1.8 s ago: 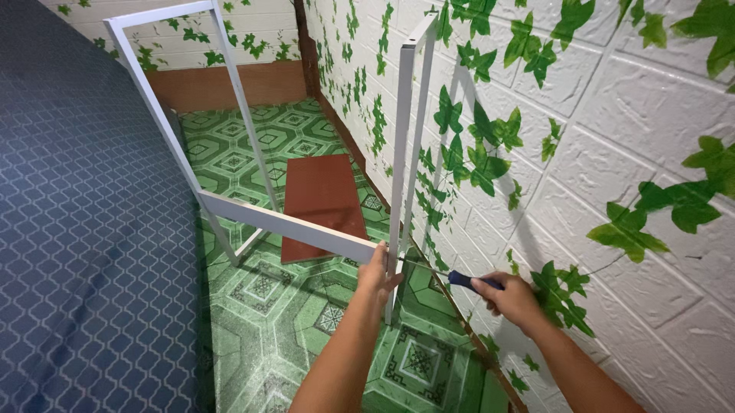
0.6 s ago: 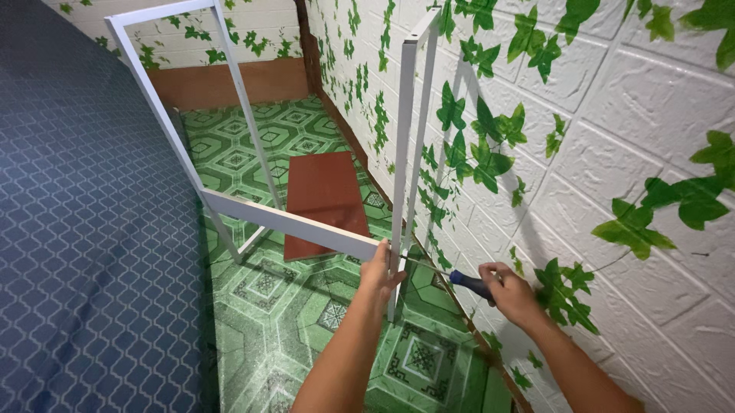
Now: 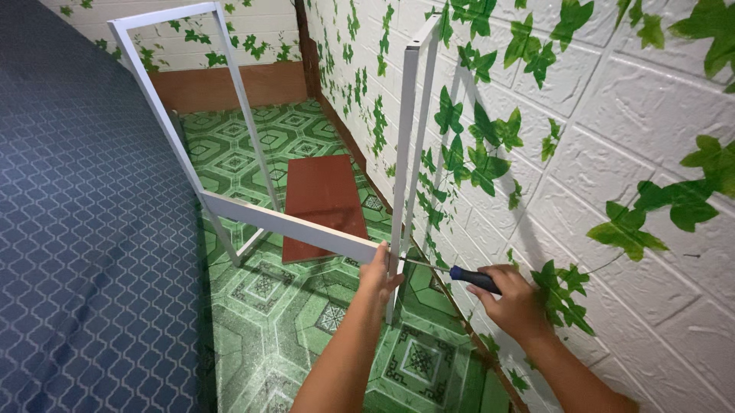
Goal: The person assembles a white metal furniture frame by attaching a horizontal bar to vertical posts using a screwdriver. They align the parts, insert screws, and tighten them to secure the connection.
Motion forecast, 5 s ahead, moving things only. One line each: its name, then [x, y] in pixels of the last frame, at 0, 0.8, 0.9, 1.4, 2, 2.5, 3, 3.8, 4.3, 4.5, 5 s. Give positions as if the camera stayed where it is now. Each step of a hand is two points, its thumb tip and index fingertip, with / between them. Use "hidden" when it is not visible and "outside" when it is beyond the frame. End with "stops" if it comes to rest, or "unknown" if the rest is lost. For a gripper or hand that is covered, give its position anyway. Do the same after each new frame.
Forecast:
right hand: [470, 287]/[483, 271] [467, 299]/[482, 276] [470, 294]/[483, 278] [467, 293]/[477, 286] [469, 293]/[480, 281] [464, 290]/[475, 279] [460, 298]/[468, 288] [466, 290]/[476, 279] [467, 280]/[466, 288] [461, 297]/[467, 272] [468, 291]/[472, 275]

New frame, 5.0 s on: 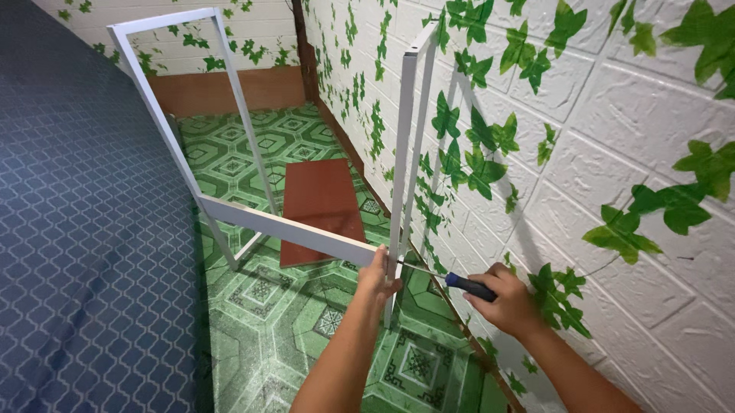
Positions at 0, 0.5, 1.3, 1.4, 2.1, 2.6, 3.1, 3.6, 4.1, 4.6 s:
right hand: [467, 296]/[471, 279] [469, 285]/[470, 284] [466, 294]/[473, 277] [465, 291]/[475, 274] [457, 302]/[467, 290] [463, 292]/[468, 279] [465, 278]/[467, 279] [466, 298]/[469, 272] [464, 285]/[470, 268] [473, 274]/[469, 273]

